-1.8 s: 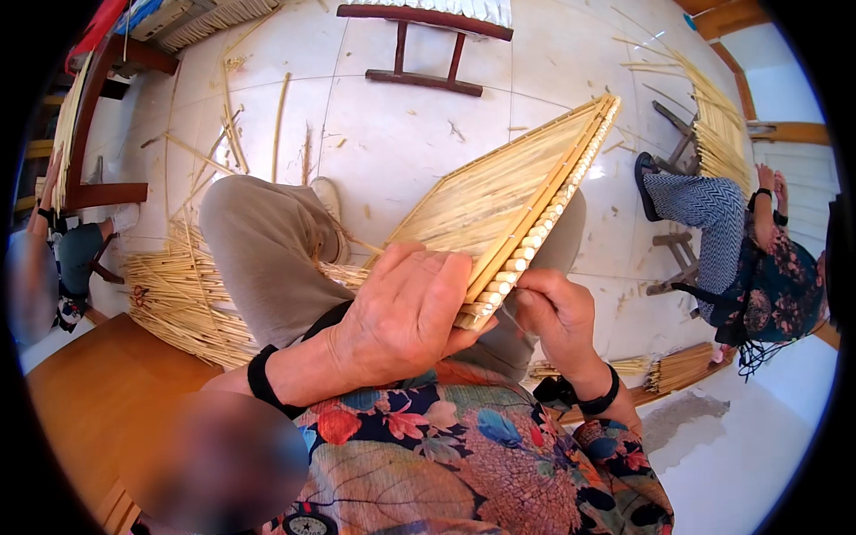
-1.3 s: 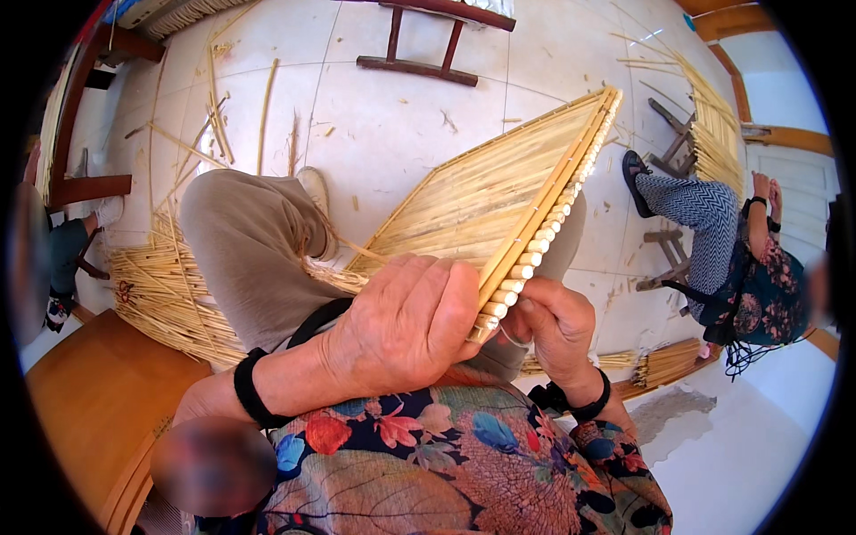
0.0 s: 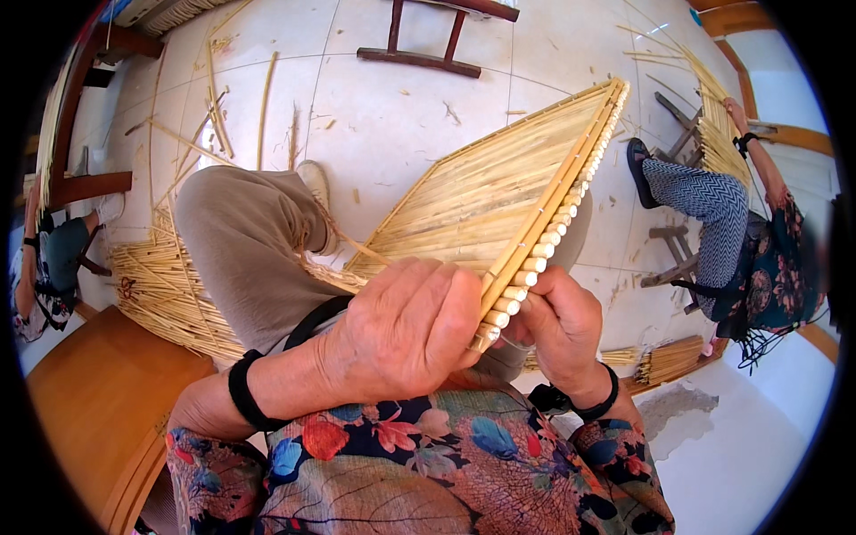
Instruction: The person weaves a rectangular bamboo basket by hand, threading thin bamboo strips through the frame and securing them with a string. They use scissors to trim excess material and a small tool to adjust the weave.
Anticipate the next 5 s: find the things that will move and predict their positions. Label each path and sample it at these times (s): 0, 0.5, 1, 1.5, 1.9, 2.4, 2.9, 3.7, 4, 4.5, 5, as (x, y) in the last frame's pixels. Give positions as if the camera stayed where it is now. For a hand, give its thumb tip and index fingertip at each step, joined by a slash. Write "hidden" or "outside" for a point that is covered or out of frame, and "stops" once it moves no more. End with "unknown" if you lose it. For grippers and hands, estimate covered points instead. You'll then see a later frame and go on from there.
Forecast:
rectangular woven bamboo tray: (492, 214) (501, 209) (511, 226) (447, 245) (462, 238) (441, 202) (421, 217) (444, 213) (440, 205) (427, 202) (454, 181)
metal needle with white string: (519, 344) (485, 248) (524, 206) hidden hidden hidden (518, 203) (536, 255) (565, 187) (561, 182) (564, 255)
left hand: (479, 320)/(466, 272) (471, 301)/(481, 256) (476, 263)/(509, 221) (458, 307)/(491, 273) (474, 304)/(509, 275) (448, 295)/(487, 259) (444, 305)/(476, 281) (448, 330)/(492, 314) (449, 332)/(490, 317) (455, 329)/(493, 309) (448, 299)/(479, 267)
right hand: (512, 297)/(514, 291) (536, 259)/(517, 263) (617, 243)/(624, 222) (509, 270)/(524, 259) (523, 261)/(536, 257) (524, 246)/(540, 240) (520, 202)/(531, 201) (555, 260)/(546, 251) (582, 209)/(529, 196) (575, 196)/(519, 176) (578, 274)/(572, 271)

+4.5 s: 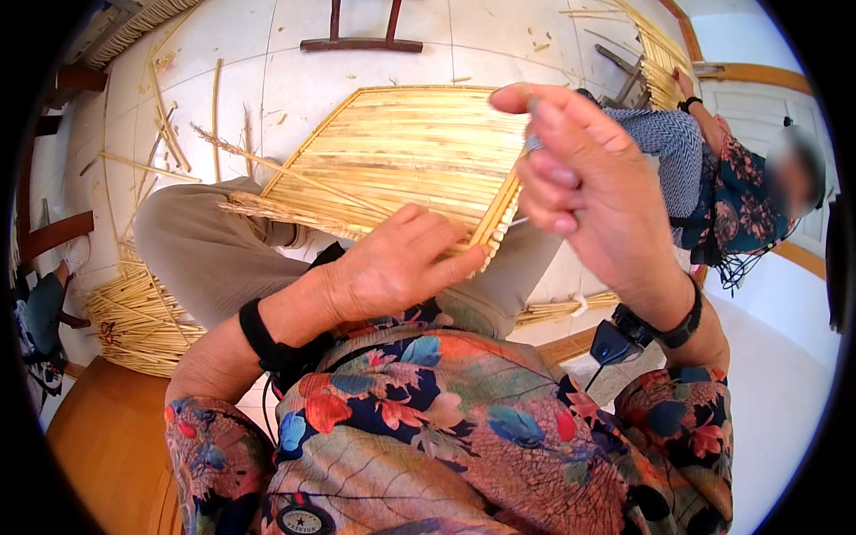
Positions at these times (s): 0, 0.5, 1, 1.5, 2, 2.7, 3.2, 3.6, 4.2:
rectangular woven bamboo tray: (399, 158) (418, 142) (450, 121) (558, 125) (410, 82) (457, 76) (430, 75) stops
metal needle with white string: (530, 102) (539, 185) (664, 115) (801, 254) (532, 200) (496, 237) stops
left hand: (446, 278)/(481, 248) (430, 257)/(456, 218) (441, 211)/(473, 173) (546, 265)/(619, 234) (384, 256)/(418, 234) (428, 259)/(457, 220) (445, 271)/(464, 232) stops
right hand: (545, 109)/(490, 105) (556, 200)/(549, 199) (661, 128)/(643, 122) (797, 256)/(786, 252) (546, 211)/(534, 212) (510, 259)/(509, 236) (509, 265)/(496, 236) stops

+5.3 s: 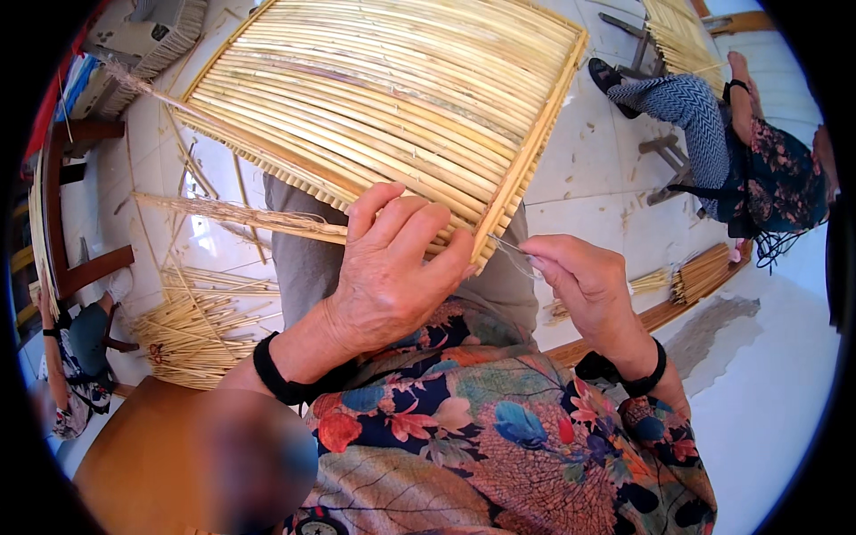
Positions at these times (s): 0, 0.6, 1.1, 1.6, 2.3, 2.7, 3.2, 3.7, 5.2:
rectangular woven bamboo tray: (385, 94) (378, 101) (380, 100) (381, 99) (358, 82) (344, 78) (351, 74) (348, 81) (374, 104)
metal needle with white string: (508, 243) (504, 246) (501, 246) (492, 239) (487, 218) (484, 207) hidden hidden (328, 85)
left hand: (455, 271)/(469, 239) (452, 273)/(465, 238) (449, 271)/(464, 239) (453, 270)/(464, 239) (460, 252)/(463, 221) (455, 240)/(457, 210) (454, 236)/(459, 206) (444, 249)/(454, 212) (441, 259)/(461, 226)
right hand: (533, 269)/(526, 245) (526, 271)/(517, 250) (522, 270)/(514, 250) (511, 260)/(508, 246) (495, 227)/(502, 213) (491, 217)/(497, 207) (487, 208)/(493, 203) (490, 186)/(498, 176) (337, 80)/(348, 95)

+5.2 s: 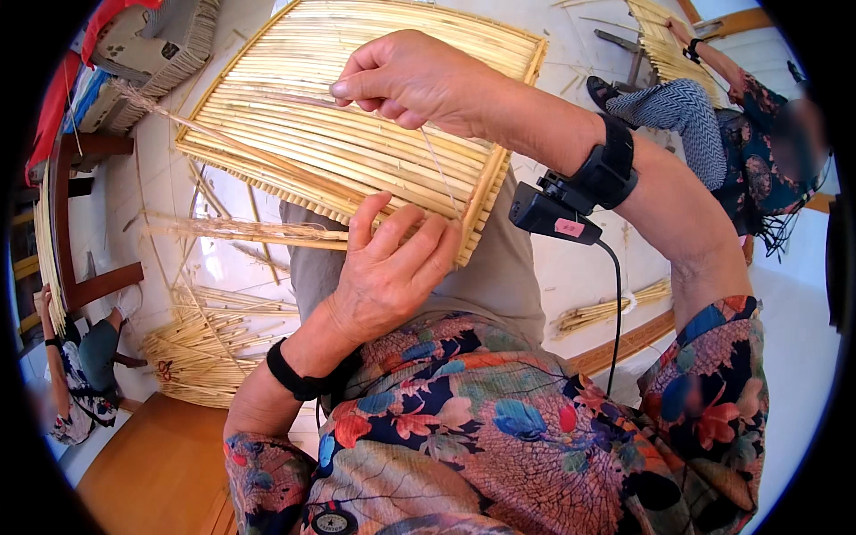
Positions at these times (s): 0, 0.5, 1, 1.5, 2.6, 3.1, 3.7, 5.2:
rectangular woven bamboo tray: (364, 118) (334, 108) (347, 135) (350, 138) (354, 127) (357, 143) (352, 141) (351, 111)
metal needle with white string: (321, 100) (398, 106) (462, 180) (455, 176) (466, 179) (467, 231) (532, 143) hidden
left hand: (432, 264)/(450, 229) (403, 245)/(411, 209) (397, 276)/(413, 243) (357, 258)/(360, 214) (388, 267)/(400, 236) (395, 266)/(399, 233) (402, 260)/(403, 225) (391, 285)/(397, 249)
right hand: (328, 95)/(339, 109) (401, 100)/(393, 110) (476, 184)/(462, 174) (471, 180)/(458, 172) (479, 190)/(469, 179) (502, 222)/(476, 211) (548, 156)/(526, 145) (471, 269)/(465, 236)

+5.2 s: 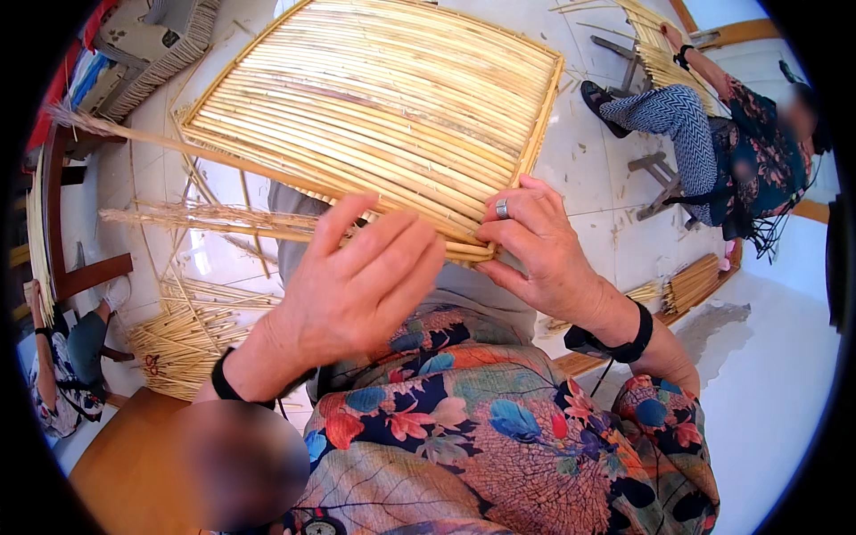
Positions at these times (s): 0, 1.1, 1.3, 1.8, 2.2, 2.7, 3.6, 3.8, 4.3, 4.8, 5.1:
rectangular woven bamboo tray: (379, 107) (396, 86) (384, 98) (362, 150) (373, 148) (397, 134) (423, 135) (425, 134) (426, 136) (410, 139) (410, 143)
blue-handled scissors: hidden hidden hidden (503, 218) (503, 218) (503, 218) (503, 218) (498, 213) (496, 211) (577, 221) (641, 264)
left hand: (415, 283)/(426, 247) (359, 185)/(347, 173) (370, 196)/(356, 187) (421, 273)/(418, 261) (457, 277)/(461, 258) (454, 267)/(465, 248) (465, 268)/(476, 247) (463, 269)/(478, 244) (468, 268)/(483, 244) (476, 261)/(481, 248) (473, 250)/(472, 237)
right hand: (486, 268)/(485, 236) (488, 187)/(469, 167) (495, 188)/(478, 161) (525, 184)/(500, 160) (551, 172)/(515, 159) (507, 250)/(509, 243) (495, 237)/(504, 221) (499, 237)/(507, 223) (488, 234)/(499, 220) (564, 241)/(559, 229) (640, 306)/(597, 296)

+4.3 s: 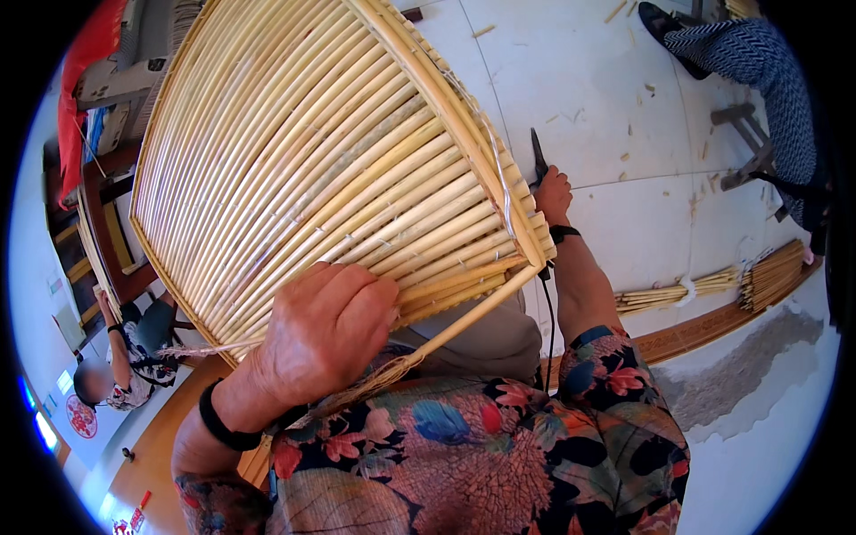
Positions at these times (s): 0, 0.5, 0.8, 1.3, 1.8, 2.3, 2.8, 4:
rectangular woven bamboo tray: (310, 158) (282, 178) (275, 188) (273, 170) (270, 174) (267, 176) (265, 170) (266, 156)
blue-handled scissors: (540, 163) (597, 221) (555, 428) (534, 437) (513, 445) (479, 470) (449, 426) (546, 389)
left hand: (381, 312)/(390, 291) (390, 306)/(392, 294) (382, 296)/(379, 281) (389, 275)/(388, 267) (397, 278)/(393, 269) (397, 274)/(393, 264) (403, 265)/(399, 257) (409, 234)/(405, 230)
right hand: (538, 187)/(551, 170) (592, 234)/(595, 210) (598, 425)/(578, 358) (604, 387)/(575, 359) (577, 385)/(583, 369) (571, 389)/(610, 402) (542, 348)/(595, 374) (581, 337)/(609, 340)

